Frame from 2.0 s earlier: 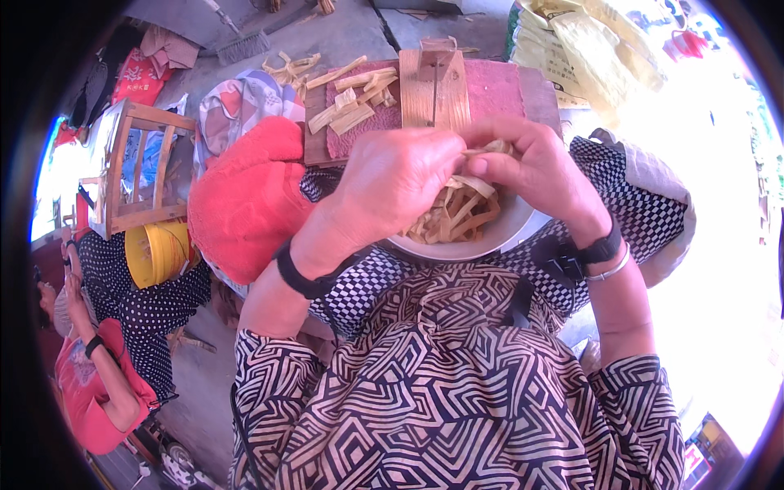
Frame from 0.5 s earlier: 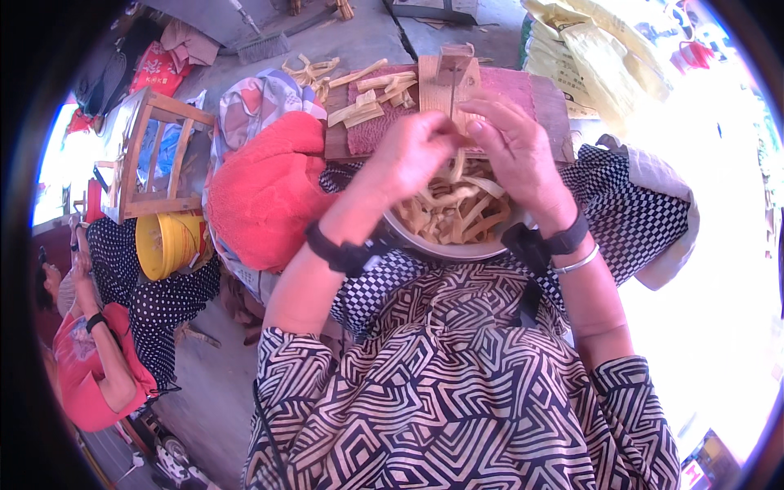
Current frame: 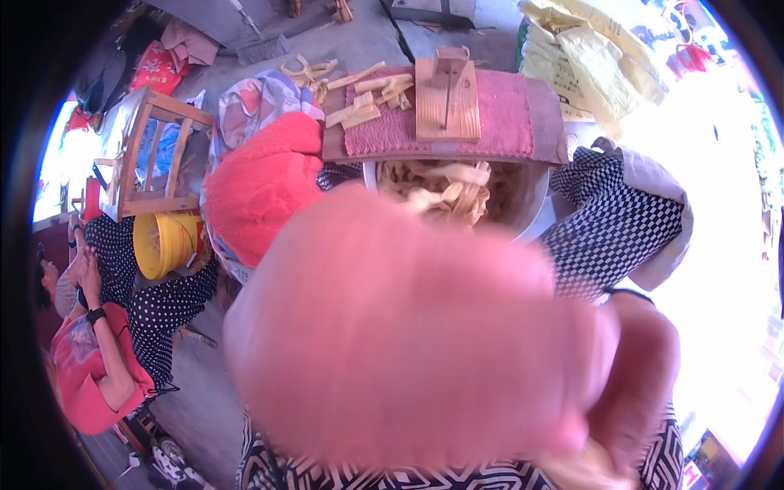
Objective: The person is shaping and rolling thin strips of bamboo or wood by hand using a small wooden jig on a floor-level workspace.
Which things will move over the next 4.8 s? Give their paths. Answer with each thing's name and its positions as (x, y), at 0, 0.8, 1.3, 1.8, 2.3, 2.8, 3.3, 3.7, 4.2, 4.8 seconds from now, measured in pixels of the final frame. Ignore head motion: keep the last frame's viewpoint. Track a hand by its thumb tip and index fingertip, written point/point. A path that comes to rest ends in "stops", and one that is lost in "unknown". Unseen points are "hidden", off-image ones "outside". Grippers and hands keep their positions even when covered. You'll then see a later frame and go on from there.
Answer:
pale yellow flat strip: (586, 468) (489, 172) (493, 183) (481, 173) (483, 184) (450, 115) (423, 114) (474, 148) (500, 115) (481, 172)
left hand: (562, 266)/(577, 225) (476, 178)/(486, 161) (477, 196)/(480, 212) (460, 185)/(465, 175) (468, 187)/(467, 199) (427, 113)/(429, 118) (410, 109)/(403, 109) (469, 128)/(461, 145) (505, 146)/(519, 135) (472, 186)/(479, 156)
right hand: (566, 290)/(549, 281) (484, 164)/(467, 162) (503, 162)/(503, 154) (486, 192)/(476, 168) (505, 187)/(500, 177) (479, 118)/(473, 112) (472, 128)/(469, 118) (479, 125)/(483, 133) (510, 114)/(500, 95) (473, 168)/(460, 170)

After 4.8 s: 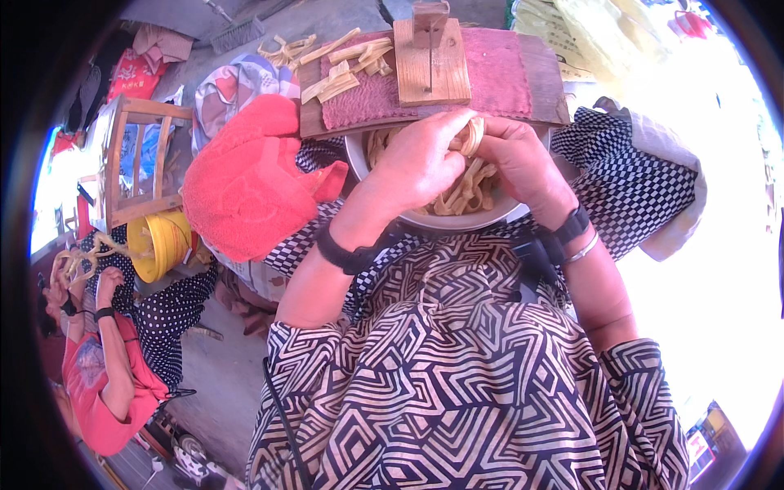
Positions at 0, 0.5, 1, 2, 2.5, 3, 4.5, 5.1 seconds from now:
pale yellow flat strip: (473, 135) (485, 126) (475, 138) (432, 74) (461, 85) (702, 211) (462, 128) (438, 76)
left hand: (464, 151)/(470, 117) (465, 145)/(472, 160) (451, 147)/(444, 142) (407, 70)/(404, 76) (465, 95)/(464, 105) (598, 235)/(646, 164) (445, 142)/(435, 144) (413, 75)/(410, 82)
right hand: (464, 131)/(449, 134) (505, 108)/(503, 101) (495, 152)/(498, 145) (464, 71)/(460, 64) (464, 72)/(464, 74) (626, 135)/(582, 72) (467, 134)/(460, 118) (469, 77)/(466, 70)

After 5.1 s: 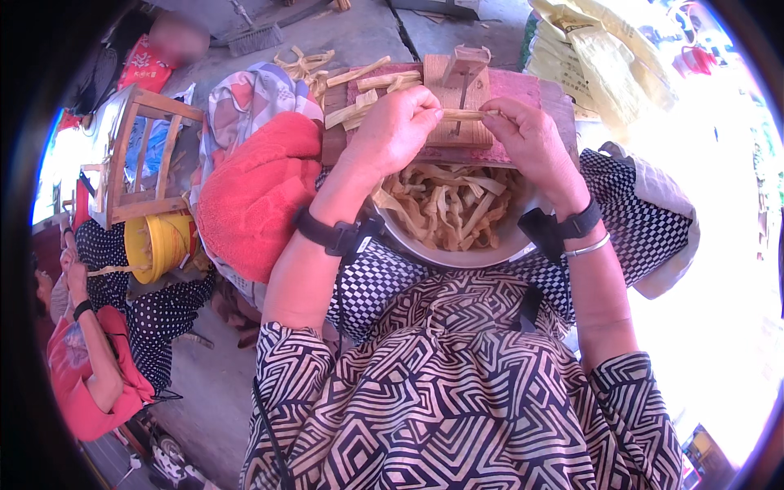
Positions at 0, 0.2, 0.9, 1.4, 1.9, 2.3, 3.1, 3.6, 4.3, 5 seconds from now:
pale yellow flat strip: (461, 115) (461, 124) (470, 159) (454, 115) (438, 125) (473, 177) (489, 160) (494, 150) (492, 169) (423, 111)
left hand: (438, 112)/(433, 117) (444, 123)/(441, 128) (456, 159)/(447, 181) (432, 113)/(432, 118) (424, 120)/(415, 127) (481, 128)/(478, 140) (466, 167)/(479, 147) (478, 152)/(488, 154) (466, 174)/(461, 174) (415, 108)/(411, 107)
right hand: (490, 120)/(488, 112) (491, 133)/(485, 125) (510, 142)/(502, 127) (484, 118)/(482, 112) (498, 137)/(495, 125) (467, 176)/(462, 201) (484, 156)/(467, 164) (510, 149)/(506, 146) (504, 167)/(494, 157) (484, 123)/(485, 116)

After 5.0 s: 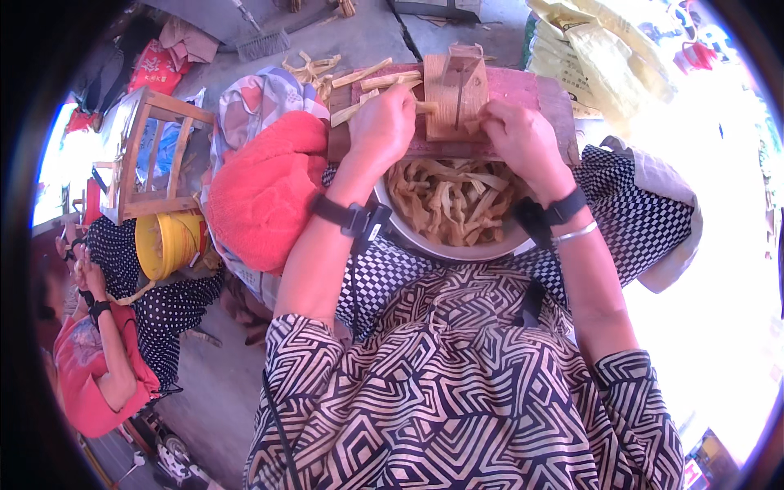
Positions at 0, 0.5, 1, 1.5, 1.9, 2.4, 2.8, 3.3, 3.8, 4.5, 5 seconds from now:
pale yellow flat strip: (426, 108) (476, 167) (483, 158) (501, 184) (491, 172) (507, 178) (493, 170) (493, 153) (506, 156) (508, 181) (497, 175)
left hand: (419, 105)/(415, 105) (464, 126)/(465, 154) (488, 175)/(494, 186) (478, 183)/(496, 165) (500, 186)/(497, 160) (489, 205)/(496, 216) (469, 180)/(469, 169) (479, 169)/(499, 178) (492, 175)/(498, 179) (499, 187)/(501, 183) (487, 196)/(495, 188)
right hand: (485, 118)/(487, 112) (475, 173)/(453, 184) (495, 150)/(494, 148) (494, 176)/(480, 192) (493, 182)/(485, 178) (534, 139)/(525, 131) (513, 173)/(509, 157) (549, 169)/(550, 148) (510, 199)/(508, 186) (512, 158)/(507, 166) (504, 172)/(494, 179)

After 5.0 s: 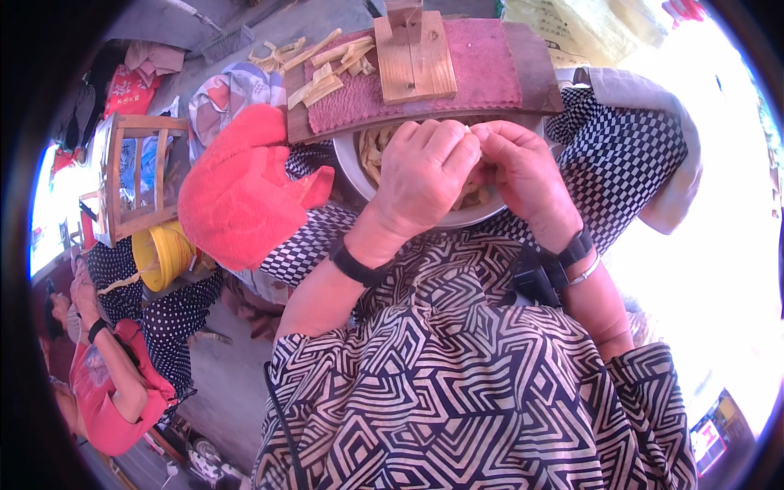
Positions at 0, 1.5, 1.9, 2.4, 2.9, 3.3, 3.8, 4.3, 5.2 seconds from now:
pale yellow flat strip: (473, 132) (468, 164) (435, 158) (444, 148) (456, 156) (466, 199) (463, 186) (447, 94) (360, 84)
left hand: (464, 158)/(471, 147) (458, 152)/(463, 141) (416, 132)/(427, 128) (440, 150)/(436, 155) (442, 165)/(432, 137) (439, 203)/(430, 191) (438, 183)/(436, 182) (420, 102)/(417, 100) (345, 73)/(365, 66)
right hand: (481, 128)/(471, 137) (482, 150)/(473, 120) (478, 154)/(471, 135) (458, 170)/(451, 157) (477, 162)/(467, 143) (501, 201)/(496, 185) (504, 191)/(494, 175) (478, 101)/(465, 92) (467, 129)/(460, 119)

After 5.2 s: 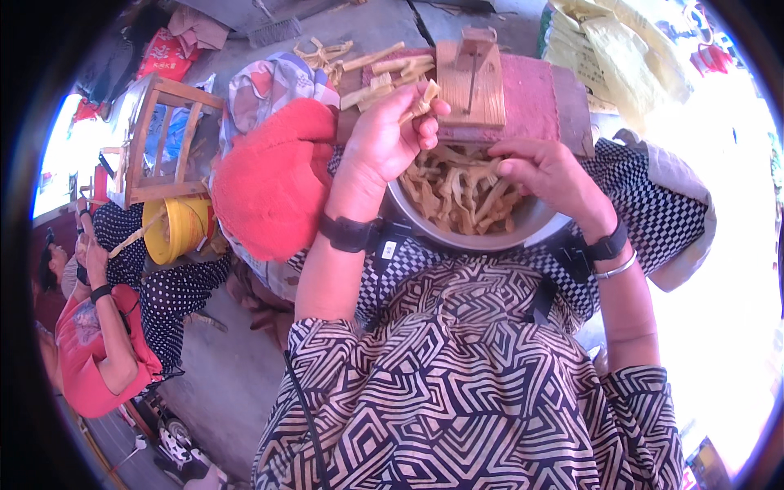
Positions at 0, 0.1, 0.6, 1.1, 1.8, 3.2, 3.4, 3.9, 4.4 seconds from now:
pale yellow flat strip: (423, 102) (427, 108) (533, 297) hidden hidden hidden hidden hidden hidden
long pale yellow flat strip: (480, 164) (490, 166) (479, 168) (637, 181) (539, 224) (477, 234) (376, 160) (393, 198) (527, 217)
left hand: (412, 88)/(430, 86) (417, 98)/(435, 94) (495, 268)/(514, 260) (527, 419)/(548, 402) (365, 165)/(395, 172) (348, 171)/(339, 150) (464, 204)/(467, 165) (514, 206)/(508, 198) (545, 171)/(541, 185)
right hand: (509, 161)/(504, 151) (518, 169)/(513, 159) (513, 194)/(506, 183) (704, 283)/(708, 199) (658, 297)/(677, 251) (657, 279)/(656, 280) (602, 272)/(600, 270) (558, 218)/(559, 213) (528, 201)/(523, 218)

